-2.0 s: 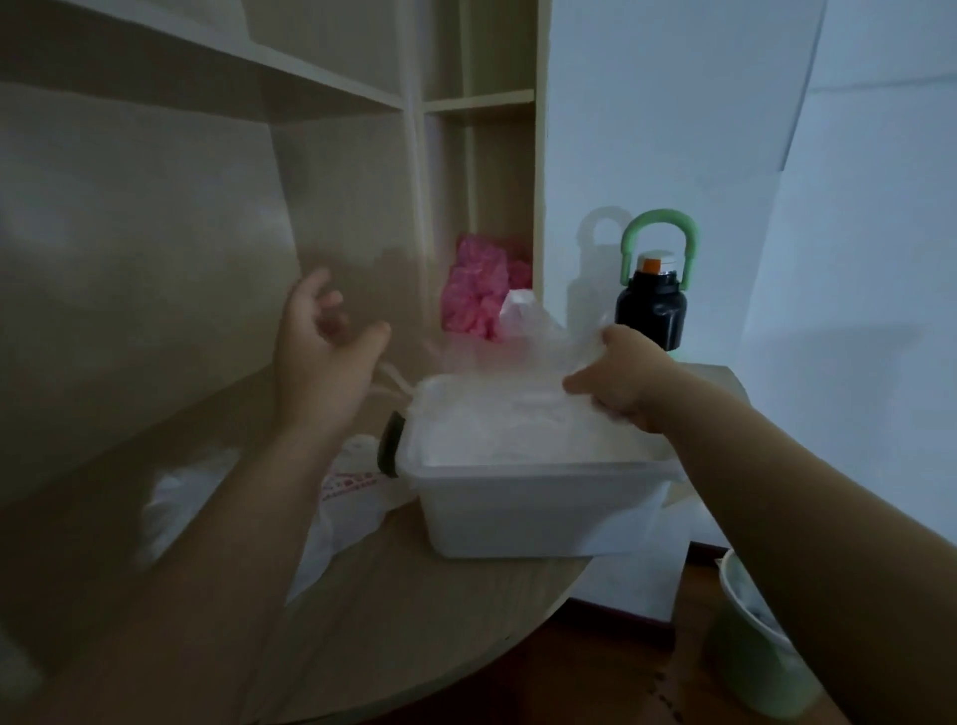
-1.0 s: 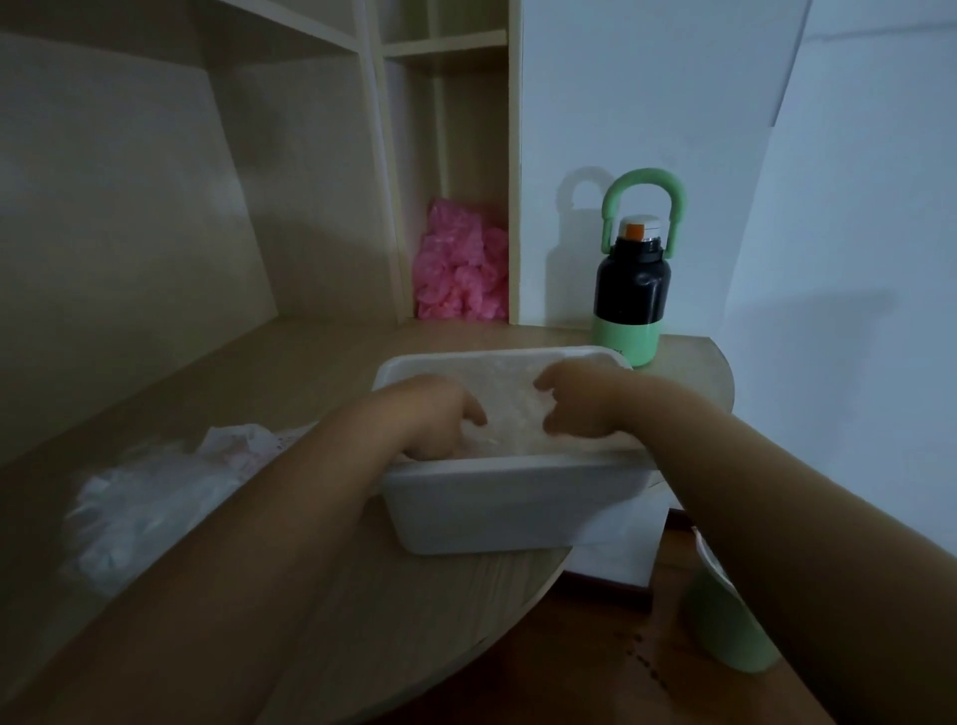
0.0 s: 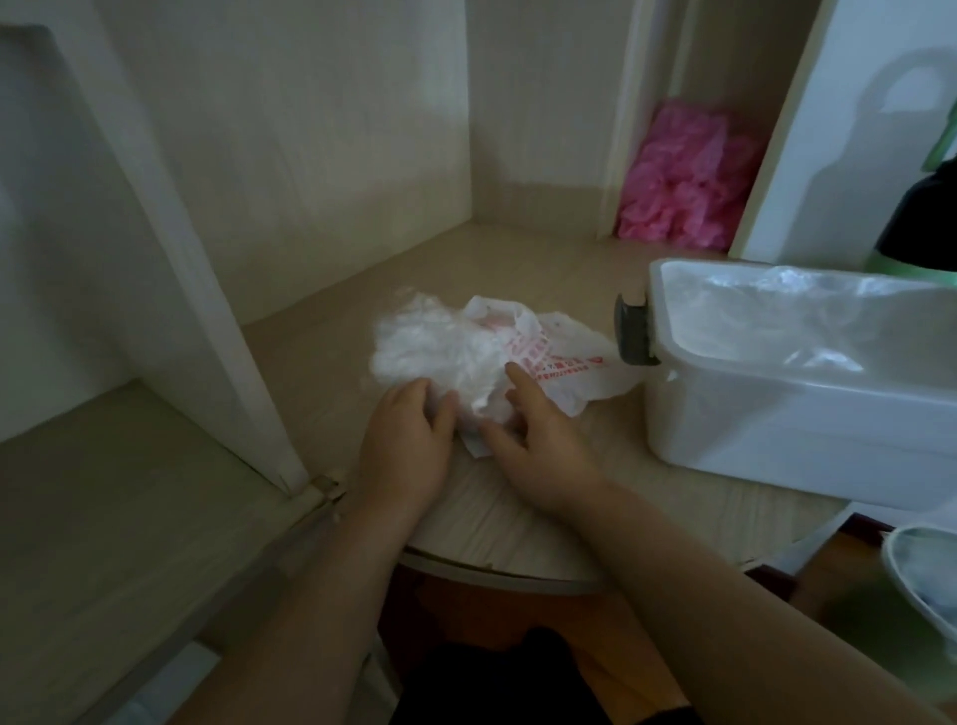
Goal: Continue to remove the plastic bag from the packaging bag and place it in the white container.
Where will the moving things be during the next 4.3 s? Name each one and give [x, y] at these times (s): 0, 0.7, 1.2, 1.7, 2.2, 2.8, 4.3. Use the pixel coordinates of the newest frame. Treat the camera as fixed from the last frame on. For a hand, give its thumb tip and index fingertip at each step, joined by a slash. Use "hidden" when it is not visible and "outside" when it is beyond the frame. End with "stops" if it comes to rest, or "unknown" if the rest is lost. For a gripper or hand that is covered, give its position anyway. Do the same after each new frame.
clear plastic bag: hidden hidden [457, 416] [485, 436] [458, 414] [468, 377] [707, 237]
left hand: [455, 390]/[443, 406] [462, 398]/[461, 387] [437, 390]/[444, 383] [469, 415]/[476, 404] [447, 391]/[456, 381] [482, 359]/[483, 351] [724, 211]/[725, 213]
right hand: [477, 412]/[500, 350] [482, 412]/[490, 356] [491, 416]/[494, 377] [477, 430]/[500, 354] [476, 429]/[492, 362] [455, 418]/[509, 327] [776, 218]/[755, 219]

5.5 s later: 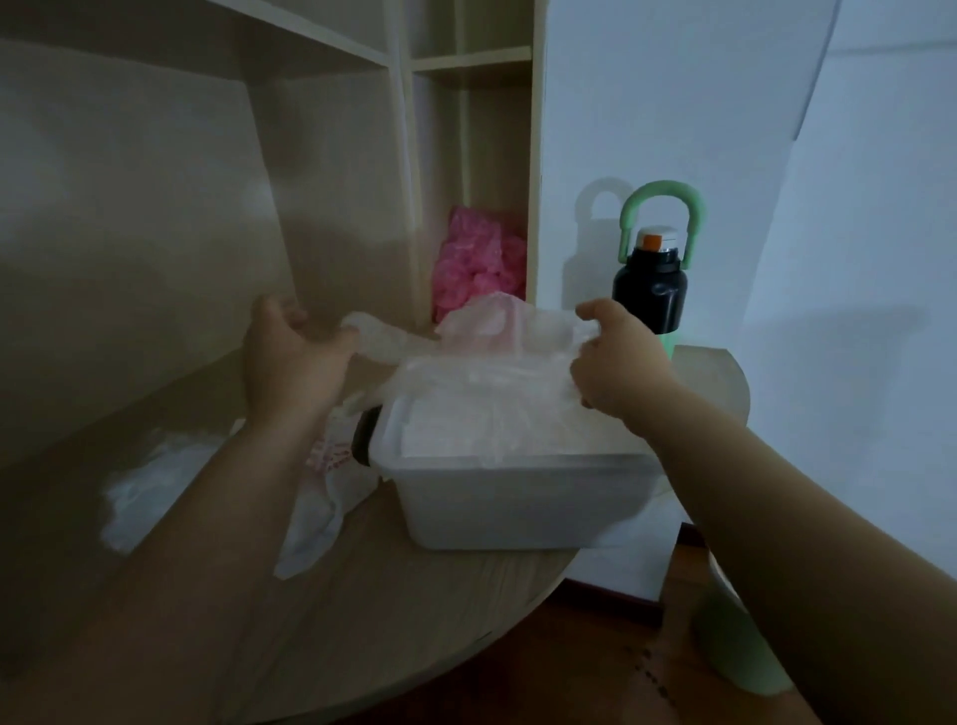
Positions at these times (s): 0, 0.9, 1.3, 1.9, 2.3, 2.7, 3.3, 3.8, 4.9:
clear plastic bag: [486, 366] [518, 419] hidden hidden hidden hidden hidden hidden hidden
clear plastic bag: hidden hidden hidden hidden hidden hidden [248, 524] [227, 488] [363, 374]
left hand: [354, 319]/[303, 295] [484, 439]/[504, 416] [280, 387]/[296, 367] [227, 528]/[218, 509] [240, 526]/[242, 515] [227, 530]/[222, 526] [257, 533]/[240, 502] [184, 445]/[216, 432] [214, 348]/[184, 330]
right hand: [583, 355]/[576, 297] [551, 452]/[541, 402] [340, 378]/[335, 359] [245, 519]/[283, 472] [264, 519]/[295, 465] [261, 522]/[290, 465] [242, 550]/[278, 463] [226, 545]/[276, 449] [463, 312]/[454, 325]

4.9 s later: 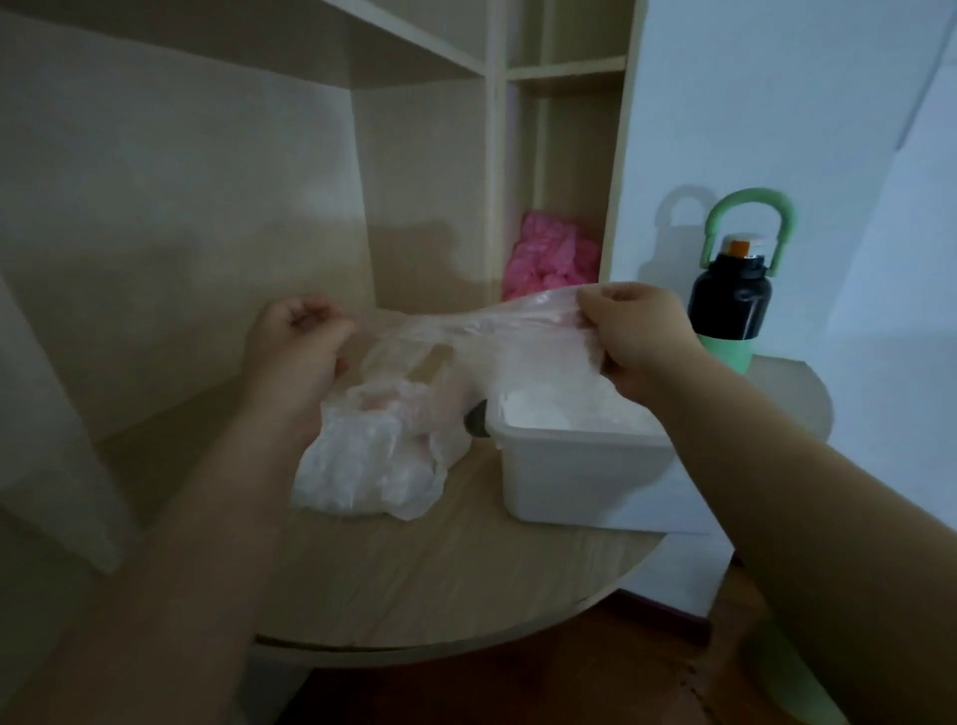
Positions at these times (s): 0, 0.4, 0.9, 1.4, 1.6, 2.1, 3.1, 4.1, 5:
clear plastic bag: [481, 351] [588, 387] [624, 399] [602, 415] [608, 406] hidden hidden hidden hidden
clear plastic bag: hidden hidden hidden hidden hidden hidden [357, 475] [358, 397] [489, 345]
left hand: [356, 320]/[336, 303] [552, 334]/[562, 309] [587, 422]/[589, 418] [564, 447]/[565, 444] [581, 425]/[577, 398] [365, 365]/[390, 353] [341, 466]/[337, 460] [364, 419]/[333, 384] [472, 288]/[519, 313]
right hand: [574, 301]/[568, 312] [632, 323]/[623, 311] [693, 348]/[690, 297] [645, 450]/[637, 425] [633, 428]/[634, 380] [403, 367]/[393, 348] [374, 486]/[380, 452] [380, 333]/[379, 371] [525, 309]/[532, 310]

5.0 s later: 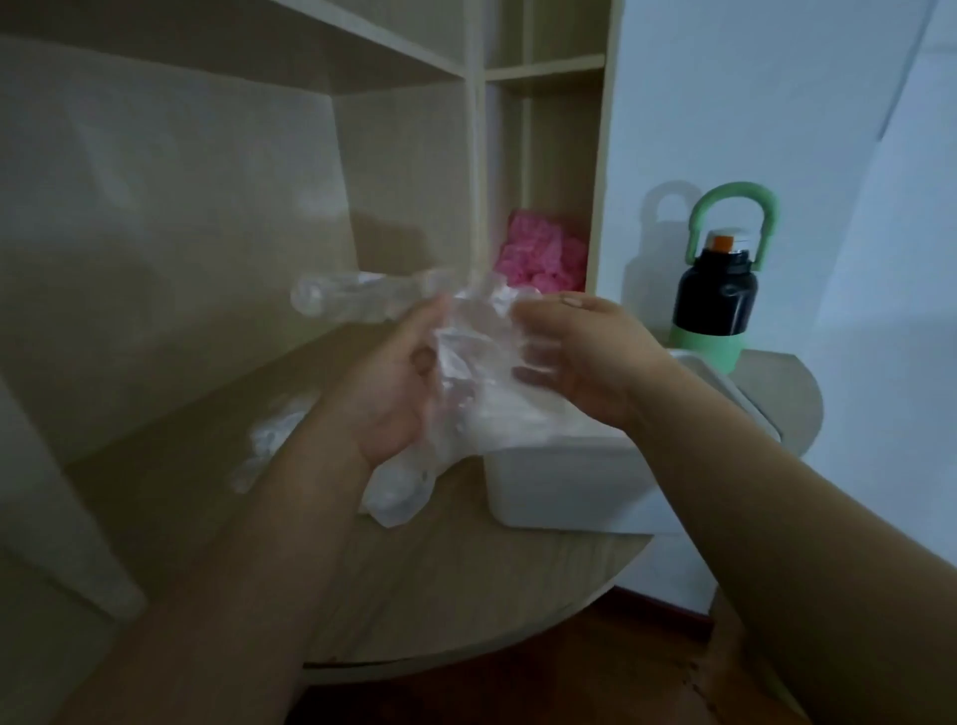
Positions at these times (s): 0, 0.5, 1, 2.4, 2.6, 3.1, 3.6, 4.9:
clear plastic bag: [464, 351] [552, 332] [534, 310] [590, 413] [589, 414] hidden hidden hidden
left hand: [443, 294]/[494, 318] [551, 302]/[546, 299] [527, 317]/[507, 326] [556, 439]/[555, 439] [554, 439]/[551, 440] [398, 353]/[411, 344] [350, 487]/[346, 502] [338, 490]/[346, 489]
right hand: [500, 313]/[506, 314] [589, 258]/[604, 263] [587, 299]/[601, 270] [622, 449]/[613, 417] [625, 447]/[622, 421] [460, 350]/[452, 317] [365, 469]/[372, 435] [370, 481]/[364, 471]

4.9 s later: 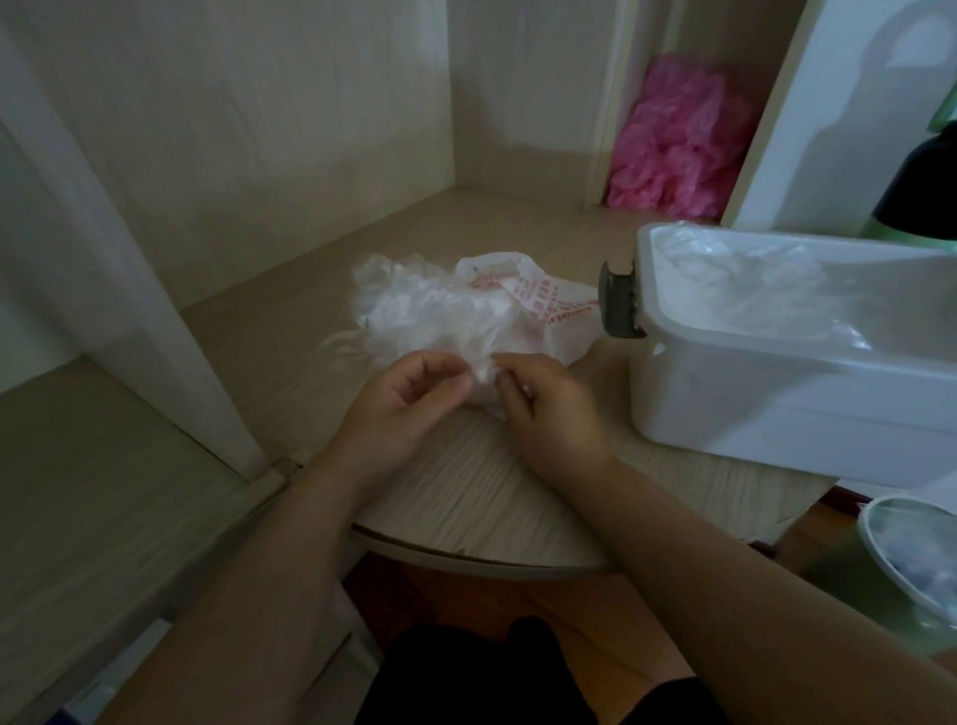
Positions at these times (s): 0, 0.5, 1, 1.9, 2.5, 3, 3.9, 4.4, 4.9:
clear plastic bag: [481, 374] [441, 266] [527, 165] [775, 139] [833, 302] [770, 322] hidden hidden hidden
left hand: [465, 374]/[476, 374] [409, 275]/[483, 289] [511, 165]/[572, 107] [614, 211]/[627, 189] [806, 312]/[800, 294] [730, 358]/[711, 356] [461, 379]/[450, 356] [461, 368]/[460, 358] [477, 389]/[472, 349]
right hand: [496, 369]/[485, 357] [480, 253]/[482, 285] [591, 160]/[591, 202] [890, 127]/[898, 132] [885, 256]/[920, 196] [830, 377]/[814, 351] [506, 367]/[493, 328] [491, 374]/[497, 323] [481, 390]/[487, 363]

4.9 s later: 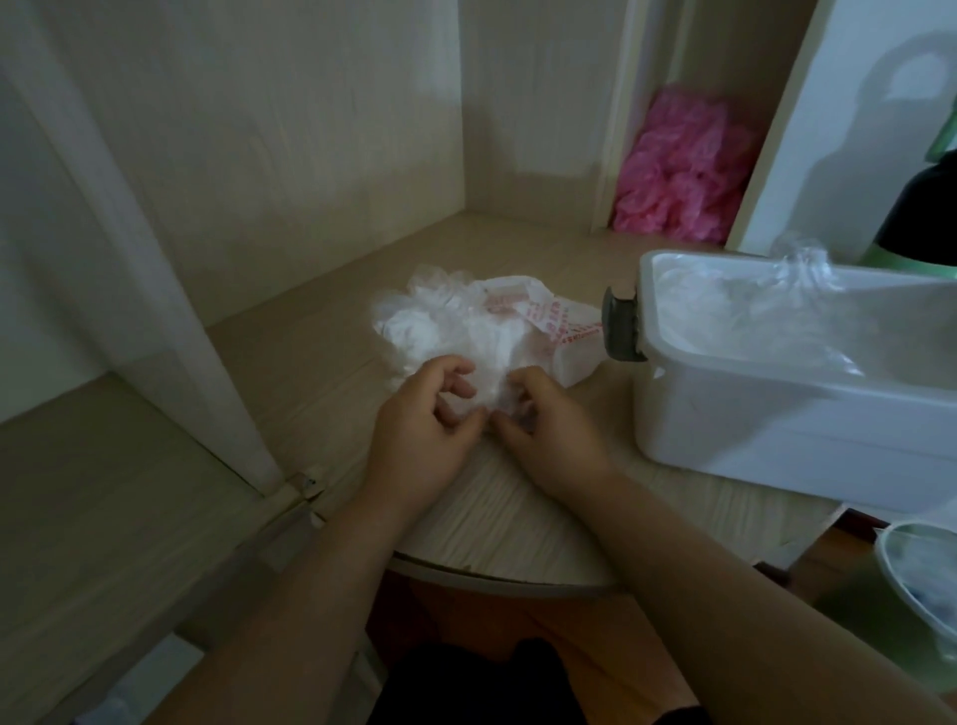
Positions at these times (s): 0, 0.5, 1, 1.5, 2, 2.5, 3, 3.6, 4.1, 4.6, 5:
clear plastic bag: [487, 392] [483, 426] [484, 442] [430, 355] [420, 288] [550, 300] [717, 252] [830, 326] [786, 331] hidden hidden
left hand: [484, 408]/[479, 370] [492, 411]/[484, 371] [487, 416]/[486, 412] [407, 317]/[437, 341] [376, 210]/[412, 223] [513, 174]/[606, 216] [639, 154]/[649, 176] [794, 361]/[785, 332] [746, 345]/[746, 321] [489, 319]/[491, 299] [481, 392]/[470, 361]
right hand: [487, 409]/[493, 383] [508, 404]/[497, 396] [475, 431]/[478, 371] [463, 417]/[493, 358] [488, 411]/[512, 265] [625, 234]/[630, 198] [863, 188]/[872, 187] [886, 289]/[883, 254] [813, 348]/[815, 295] [565, 275]/[539, 245] [499, 413]/[511, 345]

